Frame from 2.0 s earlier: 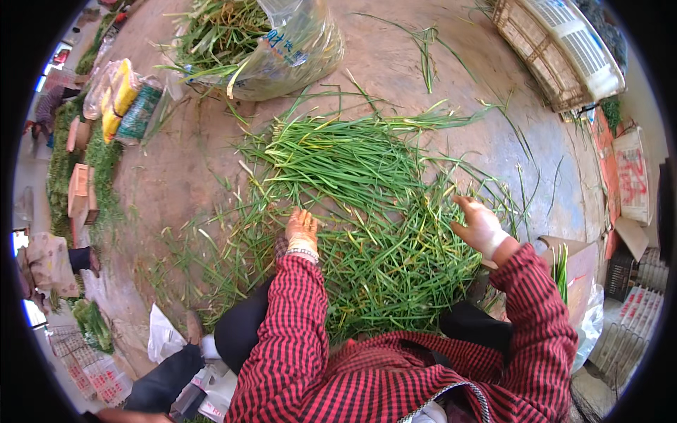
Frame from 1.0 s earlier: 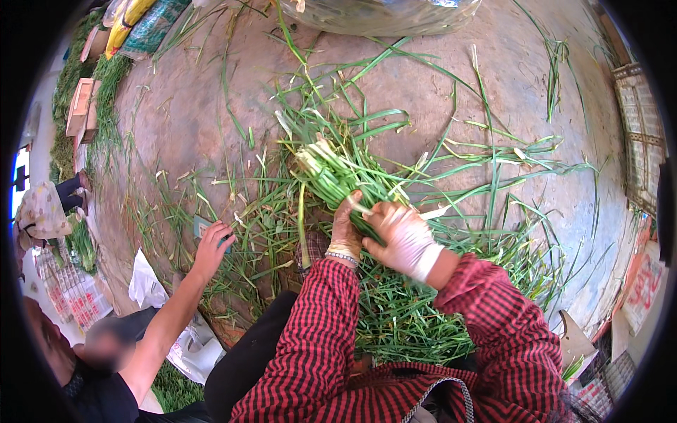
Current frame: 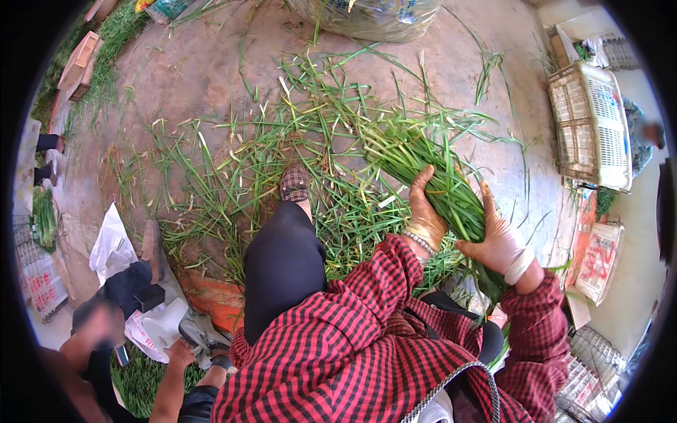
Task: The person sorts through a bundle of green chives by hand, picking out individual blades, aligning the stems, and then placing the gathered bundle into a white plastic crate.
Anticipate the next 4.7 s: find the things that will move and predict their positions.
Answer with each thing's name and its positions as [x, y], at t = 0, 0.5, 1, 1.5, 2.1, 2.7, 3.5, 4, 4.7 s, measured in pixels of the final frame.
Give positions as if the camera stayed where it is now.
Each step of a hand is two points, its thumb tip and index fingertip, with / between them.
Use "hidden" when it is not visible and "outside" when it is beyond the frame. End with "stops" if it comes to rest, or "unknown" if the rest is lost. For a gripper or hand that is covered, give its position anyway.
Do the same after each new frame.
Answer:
bundle of green chives: [442, 190] [437, 186] [415, 225] [429, 269] [359, 326] [371, 352] [363, 322] [357, 338] [368, 339]
left hand: [429, 166]/[451, 166] [424, 174]/[453, 175] [425, 237]/[425, 243] [392, 342]/[410, 301] [305, 386]/[315, 362] [330, 409]/[340, 361] [301, 393]/[304, 359] [296, 397]/[305, 370] [319, 397]/[320, 363]
right hand: [462, 243]/[486, 181] [455, 207]/[465, 172] [407, 275]/[421, 256] [512, 251]/[492, 225] [531, 270]/[527, 268] [416, 356]/[420, 343] [493, 296]/[514, 262] [477, 292]/[479, 277] [440, 344]/[443, 340]

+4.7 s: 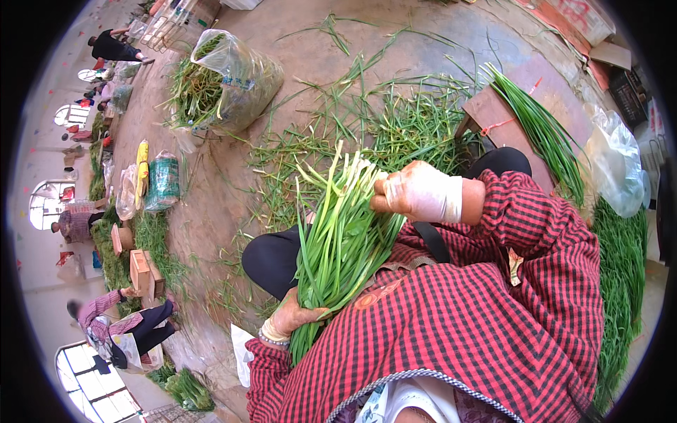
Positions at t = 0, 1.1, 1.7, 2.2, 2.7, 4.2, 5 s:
bundle of green chives: [338, 245] [334, 242] [313, 225] [325, 222] [322, 227] hidden [321, 233]
left hand: [328, 310]/[329, 287] [323, 306]/[324, 286] [319, 292]/[314, 267] [312, 306]/[316, 272] [308, 303]/[313, 276] unknown
right hand: [396, 207]/[389, 202] [440, 117]/[432, 112] [357, 177]/[360, 170] [378, 179]/[374, 176] [392, 194]/[381, 170] [440, 182]/[442, 187] [403, 170]/[402, 164]

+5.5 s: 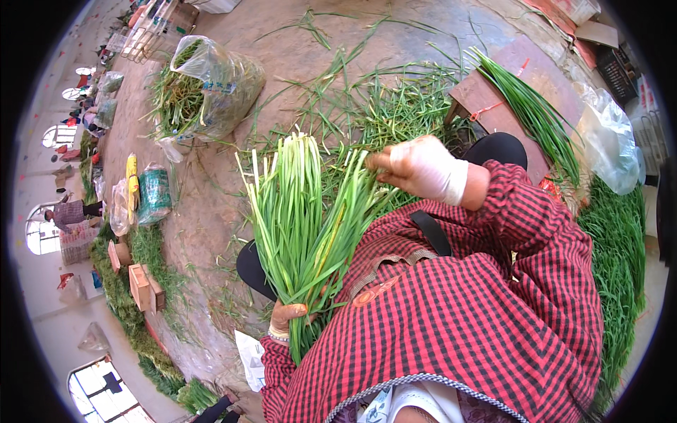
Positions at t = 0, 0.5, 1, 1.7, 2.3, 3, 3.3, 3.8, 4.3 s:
bundle of green chives: [305, 227] [304, 230] [292, 222] [338, 183] [312, 202] [311, 217] [301, 219] [294, 222] [294, 217]
left hand: [302, 309]/[314, 276] [305, 304]/[313, 275] [310, 289]/[302, 263] [333, 275]/[353, 240] [329, 286]/[337, 252] [324, 300]/[331, 269] [325, 298]/[326, 270] [322, 297]/[321, 271] [330, 292]/[328, 268]
right hand: [384, 179]/[378, 164] [444, 102]/[443, 88] [354, 284]/[357, 277] [341, 223]/[327, 203] [397, 95]/[390, 97] [409, 133]/[401, 127] [418, 132]/[418, 132] [451, 73]/[441, 85] [357, 174]/[361, 184]

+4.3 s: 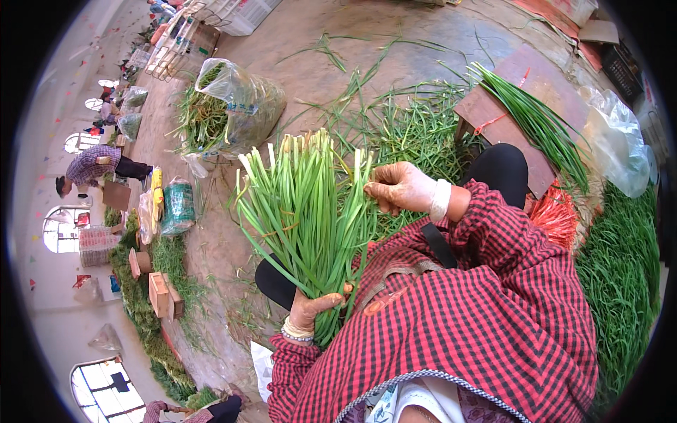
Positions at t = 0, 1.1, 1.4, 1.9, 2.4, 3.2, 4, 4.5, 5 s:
bundle of green chives: [309, 227] [328, 227] [333, 230] [347, 236] [355, 232] [371, 238] [340, 215] [330, 207] [323, 206]
left hand: [340, 297]/[339, 276] [346, 296]/[334, 271] [344, 298]/[336, 277] [347, 302]/[341, 281] [352, 294]/[344, 271] [356, 299]/[349, 272] [352, 283]/[348, 255] [351, 266]/[335, 240] [344, 267]/[330, 244]
right hand: [365, 188]/[369, 198] [378, 165]/[372, 146] [394, 194]/[388, 187] [439, 125]/[446, 100] [363, 159]/[366, 167] [343, 200]/[347, 173] [372, 182]/[364, 159] [360, 280]/[362, 270] [411, 188]/[402, 167]

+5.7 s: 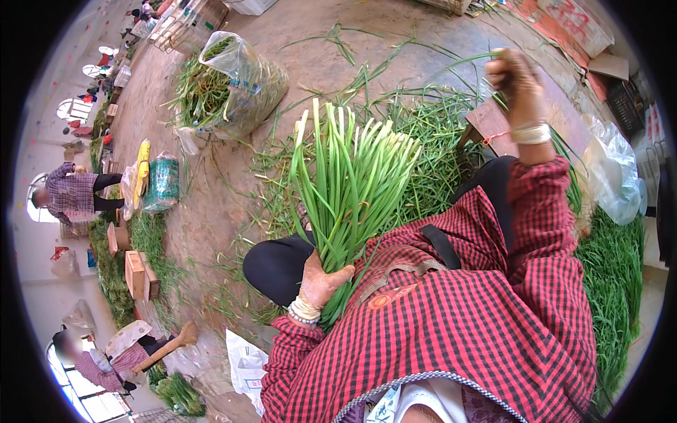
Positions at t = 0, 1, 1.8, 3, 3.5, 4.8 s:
bundle of green chives: [345, 199] [347, 184] [348, 184] [336, 192] [362, 195] [328, 179]
left hand: [352, 267]/[340, 236] [356, 254]/[340, 229] [360, 250]/[344, 223] [350, 259]/[342, 226] [366, 262]/[362, 236] [342, 245]/[333, 219]
right hand: [510, 52]/[496, 54] [345, 222]/[342, 216] [356, 227]/[345, 215] [398, 160]/[402, 147] [393, 187]/[391, 177] [403, 178]/[404, 171]

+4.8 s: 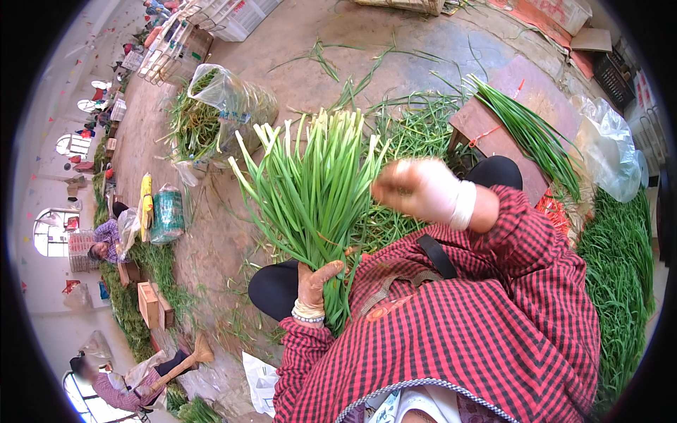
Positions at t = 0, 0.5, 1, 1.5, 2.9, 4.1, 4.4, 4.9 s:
bundle of green chives: [317, 203] [328, 201] [329, 213] [328, 223] [324, 226] [313, 213] stops
left hand: [337, 264]/[326, 240] [348, 272]/[343, 244] [343, 285]/[339, 256] [345, 292]/[340, 269] [334, 296]/[329, 263] [329, 283]/[326, 260] [330, 287]/[320, 256] [336, 284]/[321, 254]
right hand: [382, 196]/[383, 189] [365, 158]/[369, 140] [427, 88]/[430, 82] [385, 174]/[385, 164] [428, 107]/[433, 99] [409, 150]/[406, 157] [508, 100]/[495, 96] [484, 116]/[484, 114]

